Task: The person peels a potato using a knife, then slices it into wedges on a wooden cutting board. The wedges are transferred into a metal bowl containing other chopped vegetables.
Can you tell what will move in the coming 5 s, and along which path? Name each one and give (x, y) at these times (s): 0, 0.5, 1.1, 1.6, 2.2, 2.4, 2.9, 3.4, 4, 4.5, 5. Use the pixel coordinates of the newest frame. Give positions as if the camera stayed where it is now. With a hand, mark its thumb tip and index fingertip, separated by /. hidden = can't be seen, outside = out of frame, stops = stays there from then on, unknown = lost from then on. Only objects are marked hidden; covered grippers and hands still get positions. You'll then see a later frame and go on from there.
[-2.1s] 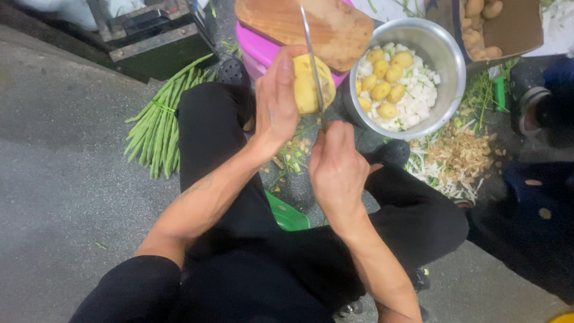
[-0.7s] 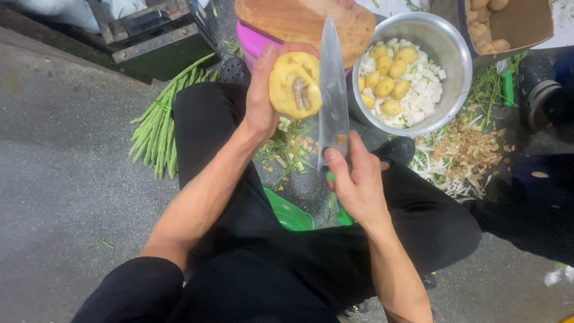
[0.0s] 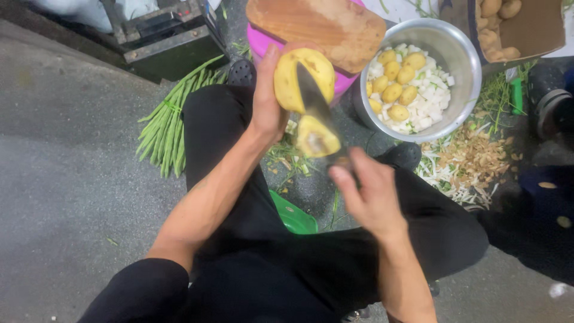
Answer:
kitchen knife with green handle: (323, 121) (436, 106) (500, 117) (384, 98) (341, 66) (328, 60) (327, 57) (322, 58) (322, 56) (320, 56) (320, 69)
large peeled potato: (303, 79) (290, 48) (288, 30) (320, 59) (325, 48) (327, 46) (322, 36) (325, 35) (326, 32) (328, 39) (328, 43)
blemished potato trimming: (316, 137) (317, 161) stops
left hand: (268, 48)/(314, 49) (255, 34)/(282, 23) (246, 26)/(274, 24) (322, 70)/(319, 29) (313, 62)/(316, 27) (309, 49)/(317, 28) (310, 49)/(318, 30) (309, 49)/(316, 30) (309, 49)/(314, 33) (310, 49)/(313, 36) (309, 53)/(313, 41)
right hand: (333, 167)/(343, 164) (407, 154)/(416, 137) (454, 149)/(475, 123) (364, 122)/(371, 99) (327, 111)/(348, 86) (317, 107)/(336, 83) (319, 108)/(334, 84) (312, 108)/(326, 87) (316, 108)/(327, 101) (317, 107)/(328, 97) (320, 101)/(327, 92)

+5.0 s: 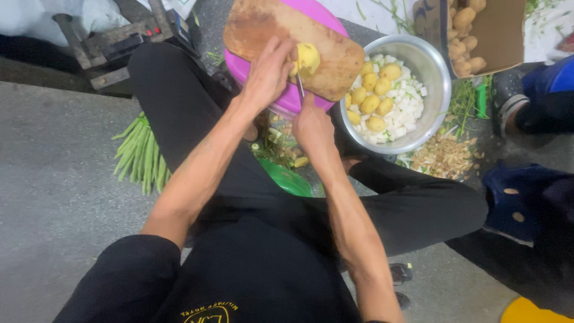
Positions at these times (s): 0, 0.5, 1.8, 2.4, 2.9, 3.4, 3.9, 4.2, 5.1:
kitchen knife with green handle: (300, 83) (298, 95) (285, 82) (297, 78) (296, 87) (301, 96) (288, 73) (283, 73) (288, 78)
large peeled potato: (306, 59) (305, 64) (321, 62) stops
potato slice: hidden hidden (285, 59) (299, 58) stops
left hand: (289, 68)/(291, 57) (297, 73)/(289, 45) (269, 60)/(262, 34) (275, 62)/(277, 43) (266, 50)/(265, 35) (273, 54)/(269, 37) (269, 46)/(268, 38) (267, 45)/(267, 38) (271, 42)/(263, 30)
right hand: (302, 112)/(308, 103) (298, 126)/(308, 116) (286, 116)/(295, 108) (294, 114)/(304, 108) (294, 120)/(305, 114) (296, 114)/(297, 109) (289, 110)/(299, 104) (282, 111)/(291, 107) (285, 110)/(293, 104)

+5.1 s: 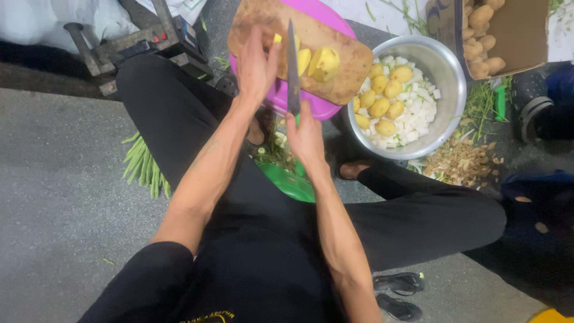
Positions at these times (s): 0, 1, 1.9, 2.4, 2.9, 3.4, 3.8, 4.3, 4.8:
kitchen knife with green handle: (293, 83) (288, 92) (298, 98) (312, 103) (315, 100) (322, 128) (333, 84) (386, 109) (393, 113)
large peeled potato: (324, 64) (324, 64) (324, 64) (324, 64) (324, 64) (324, 64) (324, 64) (324, 64) (318, 23)
left hand: (276, 46)/(269, 34) (276, 52)/(266, 38) (296, 66)/(287, 33) (302, 62)/(300, 30) (308, 64)/(308, 23) (292, 33)/(284, 8) (272, 40)/(274, 14) (278, 63)/(290, 28) (314, 41)/(322, 5)
right hand: (289, 114)/(298, 109) (281, 115)/(285, 111) (296, 126)/(302, 121) (307, 134)/(314, 132) (315, 131)/(322, 126) (329, 169)/(338, 161) (332, 129)/(345, 123) (371, 134)/(377, 130) (375, 136)/(381, 135)

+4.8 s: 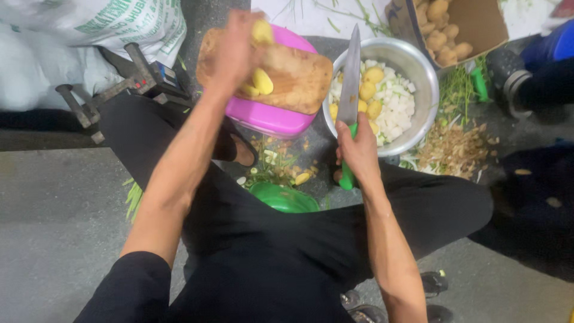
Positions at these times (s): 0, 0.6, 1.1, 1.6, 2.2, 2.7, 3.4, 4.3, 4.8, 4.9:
kitchen knife with green handle: (349, 99) (346, 95) (347, 92) (334, 105) (307, 98) (306, 100) (303, 101) (396, 100) (321, 103) (319, 101)
large peeled potato: (261, 33) (226, 27) stops
potato slice: (263, 82) (263, 82) (263, 82) (263, 82) (263, 82) (263, 82) (263, 82) (263, 82) (285, 79) (283, 74)
left hand: (264, 50)/(261, 16) (250, 93)/(239, 53) (249, 89)/(245, 69) (299, 86)/(303, 63) (286, 81)/(293, 66) (287, 81)/(294, 66) (285, 79)/(290, 68) (353, 87)/(360, 69) (277, 85)/(289, 67) (271, 76)/(273, 54)
right hand: (337, 124)/(344, 122) (336, 119)/(342, 117) (337, 119)/(342, 119) (327, 130)/(339, 122) (307, 137)/(318, 134) (307, 137)/(317, 132) (304, 138)/(314, 134) (379, 114)/(380, 114) (317, 127)/(329, 119) (315, 129)/(327, 123)

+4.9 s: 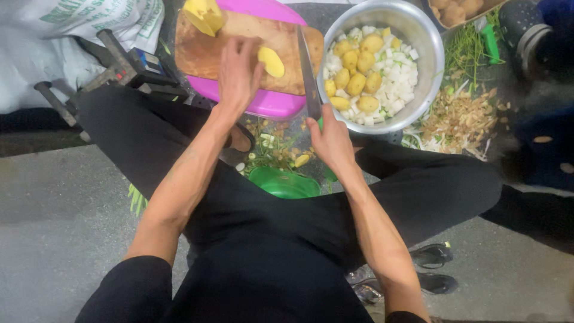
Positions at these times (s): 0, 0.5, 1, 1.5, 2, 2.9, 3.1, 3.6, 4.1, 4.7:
kitchen knife with green handle: (311, 88) (288, 82) (283, 84) (284, 89) (295, 90) (297, 91) (290, 97) (288, 99) (284, 93) (292, 100)
potato slice: (271, 62) (274, 66) (283, 61) (275, 73) (271, 72) (275, 75) (274, 76) (271, 81) (272, 72) (277, 72)
left hand: (259, 66)/(257, 42) (265, 65)/(269, 55) (262, 61)/(263, 58) (256, 73)/(261, 48) (257, 73)/(260, 35) (275, 86)/(274, 64) (273, 84)/(276, 67) (267, 88)/(268, 70) (263, 82)/(265, 69) (266, 83)/(263, 66)
right hand: (310, 119)/(322, 111) (297, 123)/(308, 120) (301, 122)/(303, 115) (292, 126)/(299, 116) (305, 133)/(316, 127) (301, 133)/(312, 129) (295, 137)/(307, 134) (294, 135)/(304, 128) (295, 136)/(304, 130) (302, 132)/(311, 126)

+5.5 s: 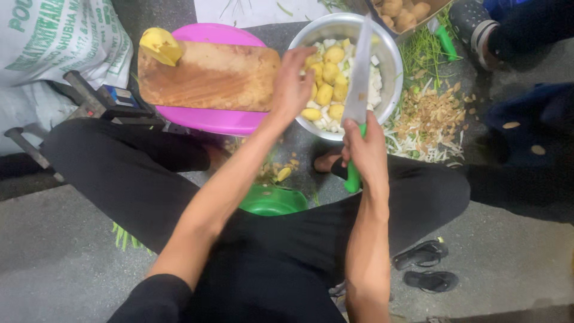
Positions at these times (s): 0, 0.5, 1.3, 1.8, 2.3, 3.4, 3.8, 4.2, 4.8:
kitchen knife with green handle: (358, 97) (352, 101) (229, 83) (222, 84) (235, 90) (230, 88) (235, 92) (237, 92) (218, 88)
large peeled potato: (161, 46) (163, 41) (211, 70) (213, 70) (213, 70) (213, 70) (216, 72) (215, 74) (211, 78)
left hand: (310, 71)/(313, 50) (169, 45)/(150, 8) (204, 78)/(195, 60) (204, 76)/(198, 60) (205, 77)/(197, 62) (202, 74)/(197, 56) (207, 78)/(204, 62) (207, 82)/(202, 63) (201, 81)/(197, 74)
right hand: (346, 120)/(347, 121) (345, 112)/(345, 114) (241, 126)/(249, 110) (236, 126)/(243, 117) (244, 125)/(254, 114) (238, 113)/(245, 104) (243, 115)/(249, 106) (245, 117)/(252, 106) (233, 127)/(243, 119)

